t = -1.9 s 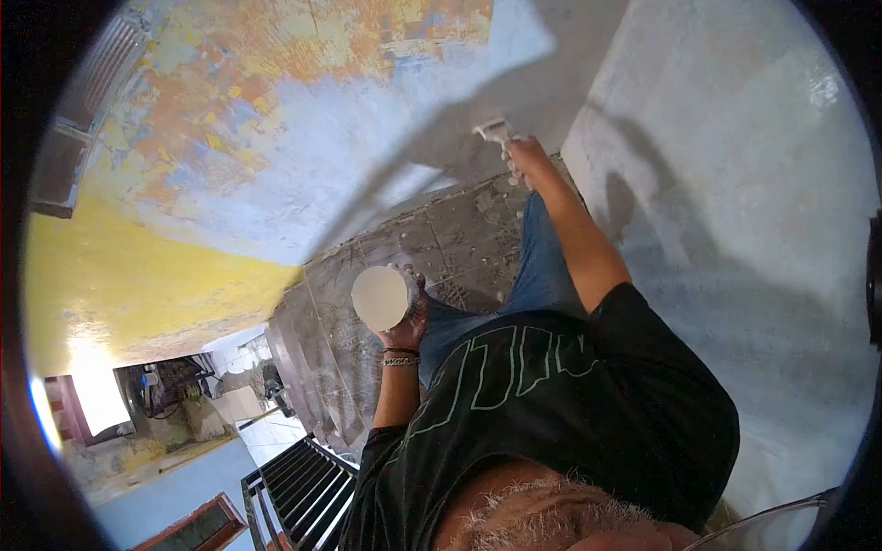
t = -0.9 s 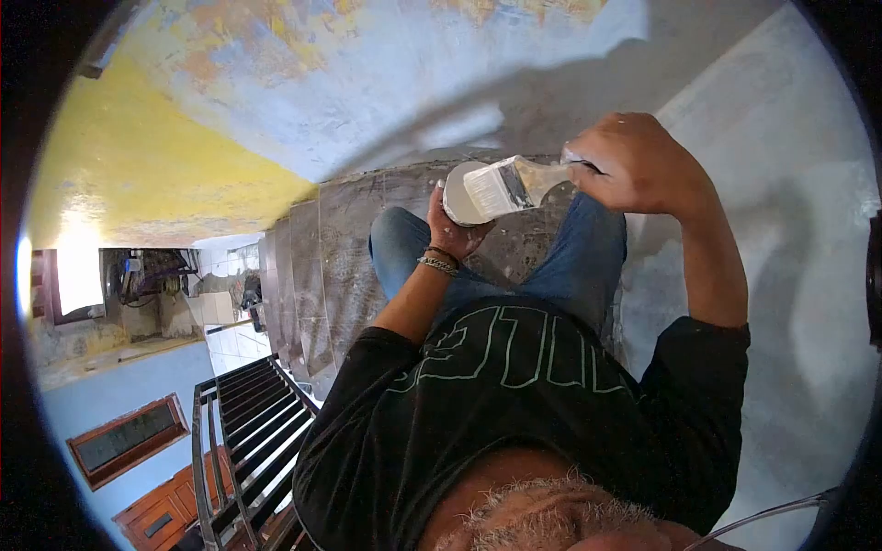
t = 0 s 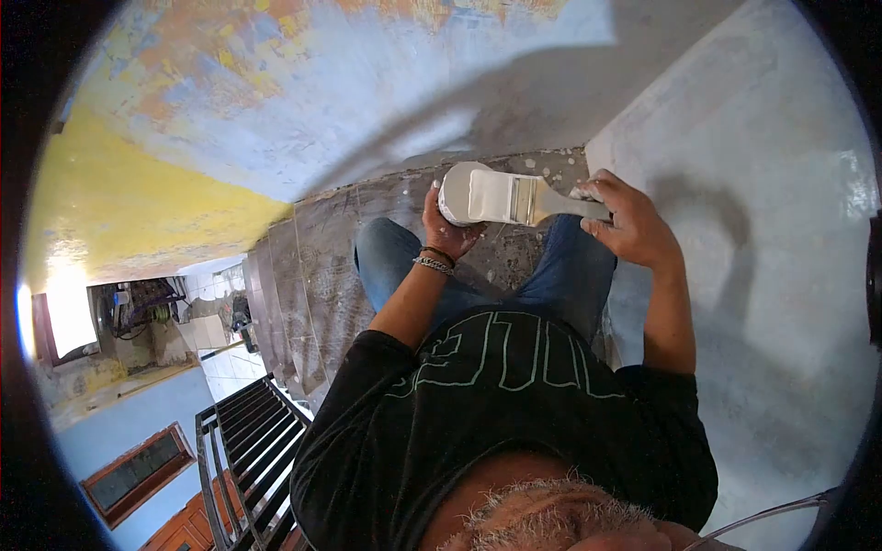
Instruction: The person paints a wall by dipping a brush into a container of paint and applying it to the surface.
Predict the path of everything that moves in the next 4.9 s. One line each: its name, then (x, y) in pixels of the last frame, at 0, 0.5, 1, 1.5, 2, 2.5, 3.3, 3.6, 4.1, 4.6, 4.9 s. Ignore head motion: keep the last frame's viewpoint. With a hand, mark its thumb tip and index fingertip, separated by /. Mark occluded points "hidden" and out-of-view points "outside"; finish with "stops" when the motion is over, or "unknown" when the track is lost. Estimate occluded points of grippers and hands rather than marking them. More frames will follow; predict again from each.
paintbrush with orange-tipped handle: (533, 201) (536, 164) (523, 151) (542, 75) (521, 137) (554, 110) (563, 51) (543, 127) (613, 28) hidden hidden
small white paint tub: (464, 196) (448, 219) (399, 253) (395, 251) (383, 264) (390, 258) (397, 245) (396, 246) stops
left hand: (429, 181)/(469, 172) (409, 209)/(445, 199) (366, 251)/(402, 226) (362, 245)/(400, 223) (356, 259)/(392, 236) (365, 254)/(402, 229) (365, 242)/(403, 216) (364, 239)/(402, 215) (362, 239)/(392, 213) stops
right hand: (588, 221)/(584, 192) (552, 194)/(554, 187) (527, 169)/(528, 171) (557, 115)/(553, 125) (521, 144)/(519, 149) (555, 125)/(554, 132) (568, 81)/(560, 91) (547, 144)/(541, 136) (621, 32)/(617, 27) unknown

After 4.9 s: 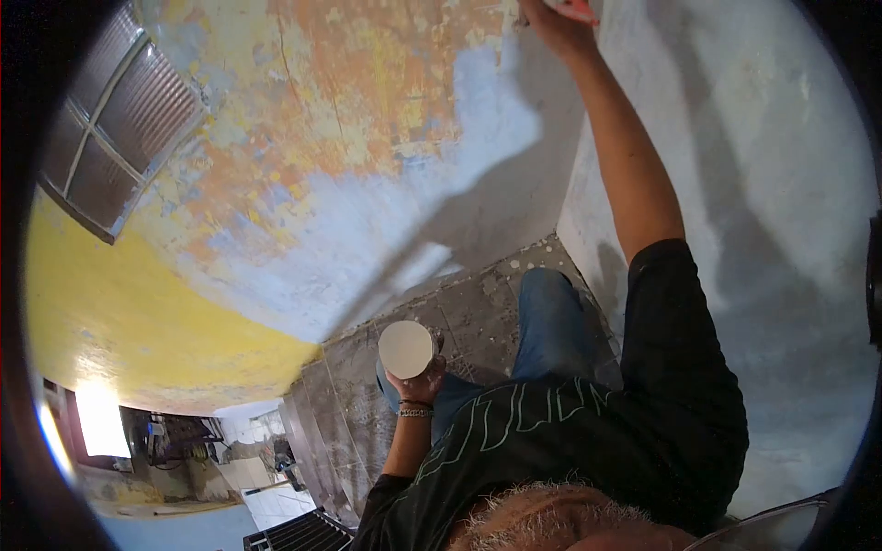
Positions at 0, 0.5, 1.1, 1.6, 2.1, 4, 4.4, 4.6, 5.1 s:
paintbrush with orange-tipped handle: (568, 7) (524, 146) outside (547, 182) hidden (555, 44) (552, 94) (551, 116) (564, 64)
small white paint tub: (407, 350) (404, 357) (405, 354) (405, 359) hidden (410, 351) (411, 349) (411, 348) (419, 310)
right hand: outside (517, 140)/(520, 135) outside (544, 167)/(548, 167) unknown

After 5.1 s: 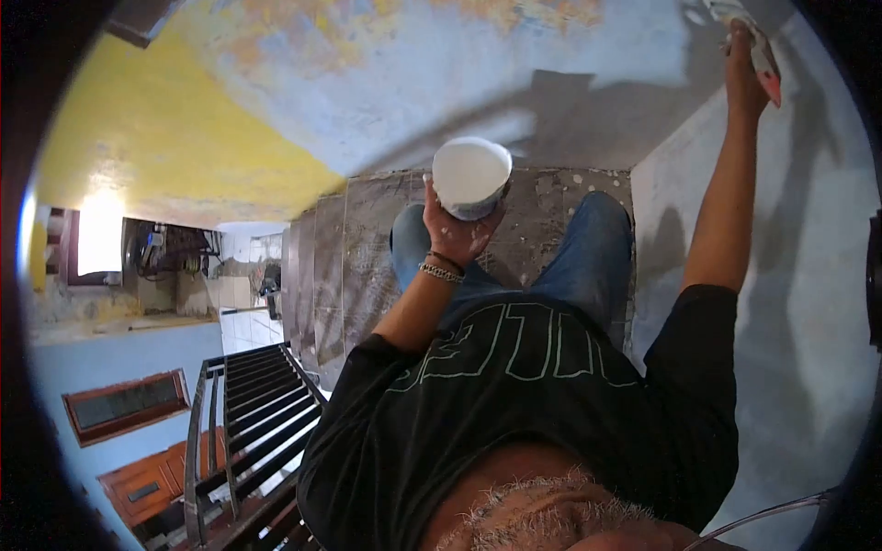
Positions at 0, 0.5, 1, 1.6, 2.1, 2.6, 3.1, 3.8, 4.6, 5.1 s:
paintbrush with orange-tipped handle: (741, 30) (700, 24) (542, 97) (537, 136) (575, 137) (611, 116) (591, 99) (615, 61) (609, 34) (586, 75)
small white paint tub: (471, 178) (481, 148) (497, 164) (487, 165) (520, 161) (537, 133) (537, 95) (532, 79) (513, 113) (453, 164)
left hand: (425, 178)/(475, 163) (431, 148)/(486, 129) (455, 151)/(502, 142) (448, 155)/(492, 149) (480, 147)/(524, 142) (498, 116)/(539, 117) (490, 83)/(531, 81) (494, 68)/(535, 63) (469, 105)/(511, 99) (415, 161)/(456, 149)
right hand: (736, 32)/(733, 28) (713, 24)/(702, 18) (534, 93)/(526, 88) (526, 140)/(523, 125) (564, 140)/(560, 121) (614, 130)/(610, 92) (598, 124)/(587, 88) (606, 75)/(608, 43) (625, 48)/(604, 23) (581, 73)/(585, 59)

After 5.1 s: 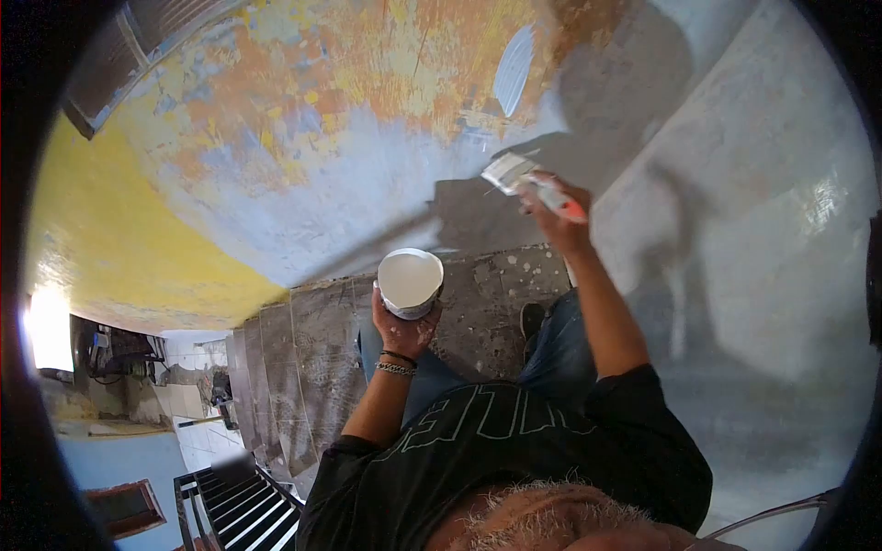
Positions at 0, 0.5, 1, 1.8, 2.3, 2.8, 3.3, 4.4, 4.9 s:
paintbrush with orange-tipped handle: (532, 185) (600, 59) (575, 93) (564, 151) (566, 176) (683, 27) (563, 48) (443, 200) (487, 91)
small white paint tub: (409, 282) (398, 296) (390, 304) (387, 306) (390, 302) (377, 305) (372, 316) stops
left hand: (373, 284)/(409, 266) (365, 300)/(399, 280) (357, 310)/(391, 288) (354, 312)/(385, 293) (359, 307)/(388, 287) (349, 314)/(374, 289) (340, 325)/(369, 301) stops
right hand: (527, 183)/(530, 169) (591, 49)/(583, 54) (568, 84)/(576, 96) (581, 153)/(560, 154) (558, 172)/(563, 163) (665, 26)/(658, 31) (546, 50)/(551, 50) (432, 194)/(449, 202) (477, 102)/(490, 82)

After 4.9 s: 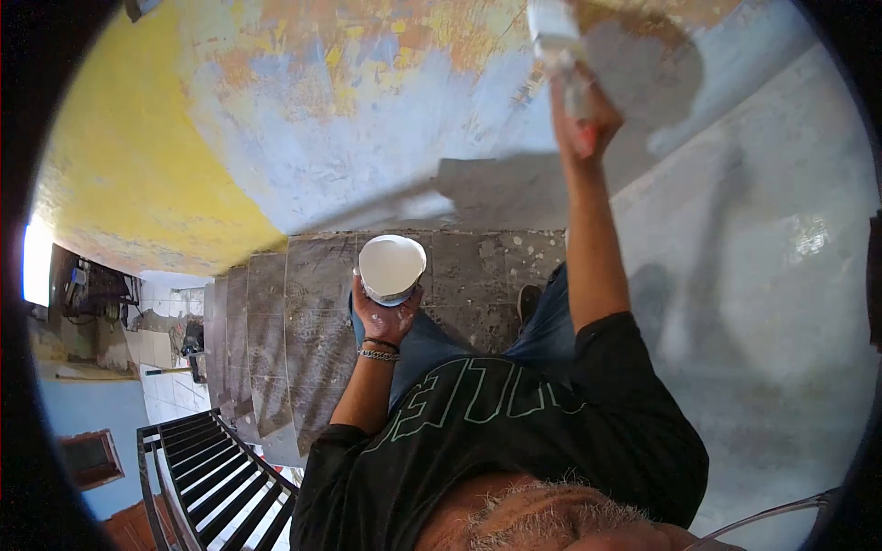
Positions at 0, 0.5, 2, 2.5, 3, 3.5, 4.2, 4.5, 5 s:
paintbrush with orange-tipped handle: (566, 69) (491, 189) (486, 199) (485, 155) outside (462, 148) (483, 165) (475, 212) (488, 223)
left hand: (352, 272)/(386, 255) (352, 275)/(386, 259) (357, 275)/(392, 257) (357, 277)/(392, 259) (357, 274)/(392, 256) (355, 275)/(392, 257) (360, 275)/(397, 257) (362, 276)/(398, 259) (367, 275)/(405, 260)
right hand: (556, 76)/(571, 62) (482, 187)/(490, 178) (479, 195)/(485, 183) (476, 153)/(484, 147) outside (457, 148)/(465, 136) (481, 176)/(480, 160) (469, 213)/(475, 207) (482, 217)/(490, 221)

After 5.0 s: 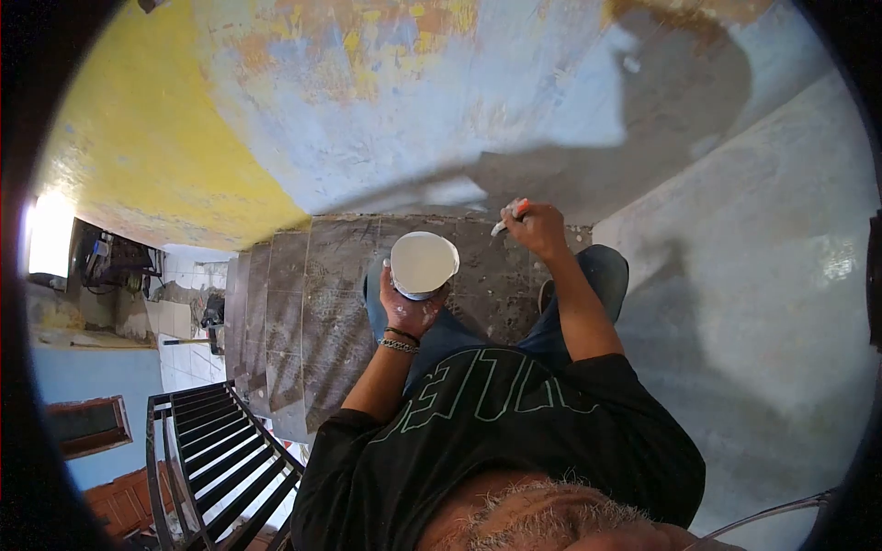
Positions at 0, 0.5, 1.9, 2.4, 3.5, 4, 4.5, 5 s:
paintbrush with orange-tipped handle: (510, 216) (502, 200) (566, 103) (535, 203) (538, 201) (544, 221) (570, 190) (558, 192)
small white paint tub: (423, 264) (434, 270) (442, 268) (447, 253) (467, 228) (475, 218) (473, 205) (478, 194)
left hand: (382, 262)/(422, 249) (390, 262)/(429, 251) (396, 258)/(438, 247) (406, 244)/(443, 232) (427, 216)/(464, 209) (435, 206)/(471, 199) (433, 197)/(470, 191) (439, 187)/(474, 179)
right hand: (504, 210)/(513, 214) (500, 206)/(501, 190) (568, 112)/(562, 86) (541, 193)/(535, 184) (547, 216)/(536, 193) (564, 244)/(544, 227) (585, 212)/(571, 188) (581, 220)/(560, 196)

